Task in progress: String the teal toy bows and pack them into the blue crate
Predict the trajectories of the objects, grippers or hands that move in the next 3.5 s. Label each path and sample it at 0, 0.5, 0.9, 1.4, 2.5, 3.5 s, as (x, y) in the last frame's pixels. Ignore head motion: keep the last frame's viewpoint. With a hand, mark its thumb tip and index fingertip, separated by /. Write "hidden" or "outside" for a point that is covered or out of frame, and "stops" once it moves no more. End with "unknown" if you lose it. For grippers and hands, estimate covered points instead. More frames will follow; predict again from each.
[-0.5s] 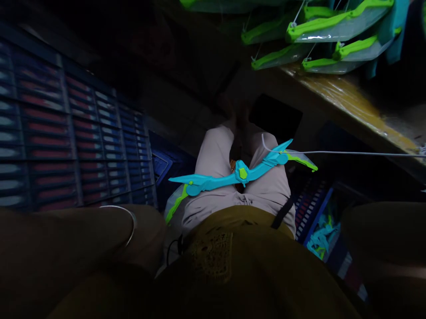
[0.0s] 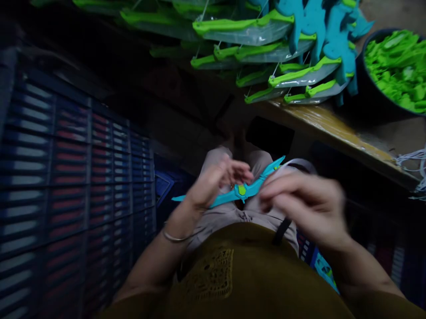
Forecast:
teal and green toy bow: (241, 191) (241, 191) (241, 191) (241, 192) (228, 205) (231, 207)
white bowstring: (296, 162) (279, 199) (289, 207) (306, 200) (326, 189) (324, 189)
left hand: (236, 158)/(250, 173) (268, 217)/(272, 224) (264, 227)/(270, 235) (258, 178)/(249, 188) (240, 203)/(248, 193) (242, 203)/(251, 194)
right hand: (261, 206)/(250, 206) (287, 180)/(277, 181) (316, 172)/(311, 177) (356, 189)/(344, 184) (332, 190)/(326, 194) (329, 188)/(324, 192)

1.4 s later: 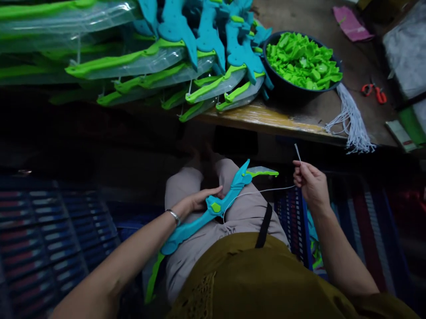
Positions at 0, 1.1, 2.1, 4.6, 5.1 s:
teal and green toy bow: (215, 206) (207, 225) (210, 225) (156, 252) (175, 251)
white bowstring: (270, 190) (287, 171) (285, 172) outside outside
left hand: (227, 186)/(223, 199) (219, 217)/(225, 204) (221, 216)/(227, 204) outside/(151, 293) unknown
right hand: (299, 165)/(294, 163) (291, 171)/(289, 175) (289, 170)/(287, 174) (131, 308)/outside outside/(125, 313)

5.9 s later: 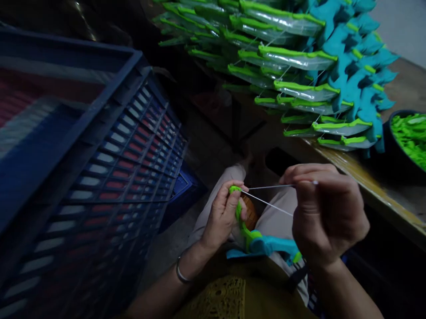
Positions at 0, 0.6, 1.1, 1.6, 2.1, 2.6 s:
white bowstring: (270, 204) (317, 232) (316, 230) (315, 228) (310, 225) (309, 224)
left hand: (240, 193)/(244, 188) (244, 208)/(247, 212) (246, 202)/(245, 211) (250, 204)/(244, 213) (252, 205)/(244, 214) (255, 201)/(244, 213)
right hand: (284, 186)/(281, 191) (250, 208)/(254, 215) (253, 207)/(253, 214) (254, 202)/(257, 208) (257, 207)/(255, 213) (248, 212)/(252, 210)

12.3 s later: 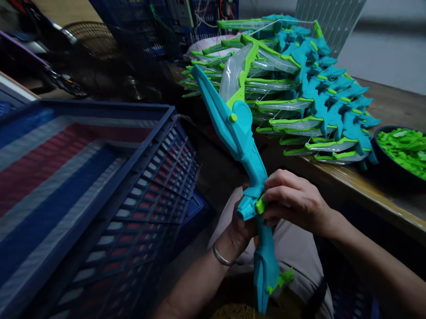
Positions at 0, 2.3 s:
teal and green toy bow: (255, 199) (335, 53)
left hand: (255, 180)/(261, 199) (306, 261)/(299, 250)
right hand: (262, 211)/(266, 204) outside

